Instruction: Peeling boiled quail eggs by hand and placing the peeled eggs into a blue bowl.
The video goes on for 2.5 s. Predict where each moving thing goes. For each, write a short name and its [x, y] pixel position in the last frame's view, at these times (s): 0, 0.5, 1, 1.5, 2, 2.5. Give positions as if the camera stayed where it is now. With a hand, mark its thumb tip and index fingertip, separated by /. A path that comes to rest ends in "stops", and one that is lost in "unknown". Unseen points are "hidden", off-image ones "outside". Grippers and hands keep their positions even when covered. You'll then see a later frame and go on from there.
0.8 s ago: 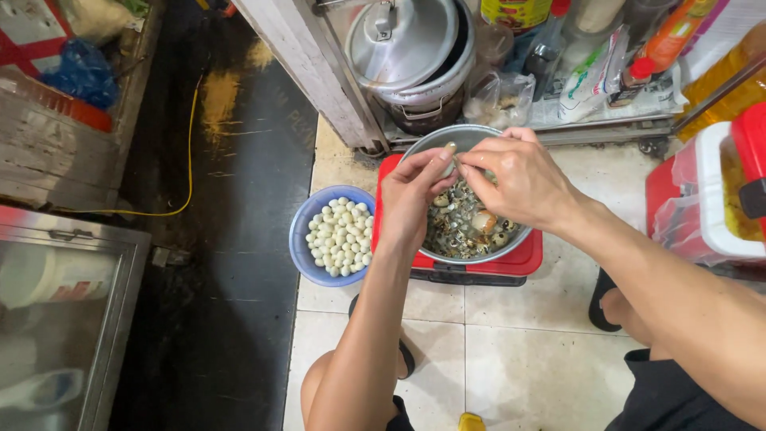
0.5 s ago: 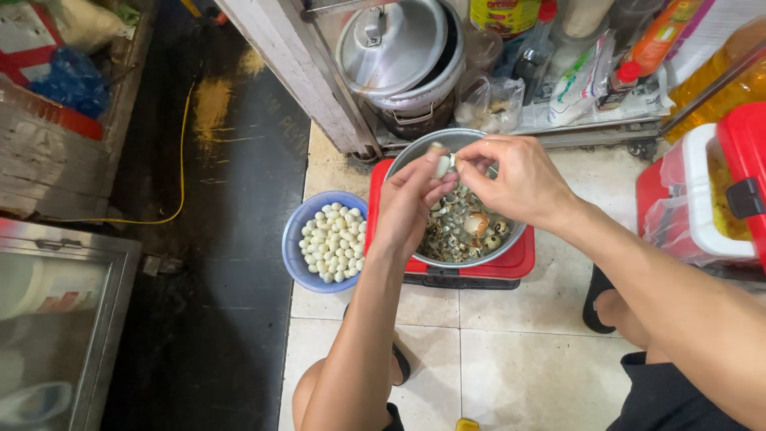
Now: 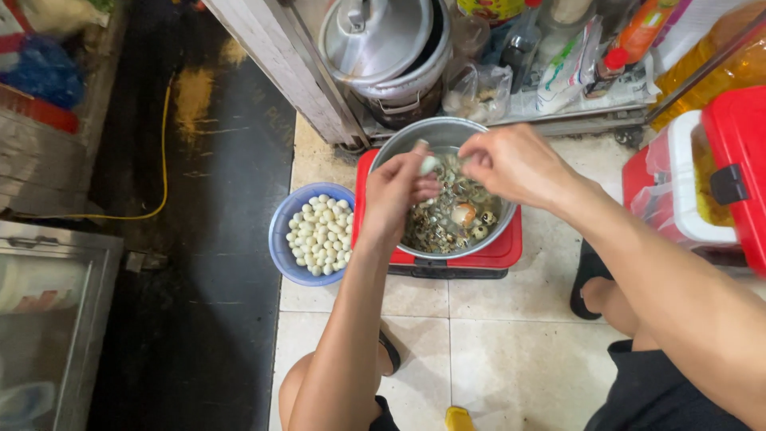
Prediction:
aluminium pot with eggshells: [444, 188] [444, 188] [444, 188] [444, 188] [479, 155] [570, 130]
left hand: [418, 153]/[434, 159] [454, 208]/[451, 203] [430, 174]/[429, 175] [301, 251]/[304, 258] [341, 187]/[347, 176] [406, 198]/[408, 183]
right hand: [467, 154]/[470, 148] [484, 209]/[484, 207] [468, 184]/[447, 174] [451, 212]/[438, 192] [522, 165]/[537, 147] [612, 174]/[600, 166]

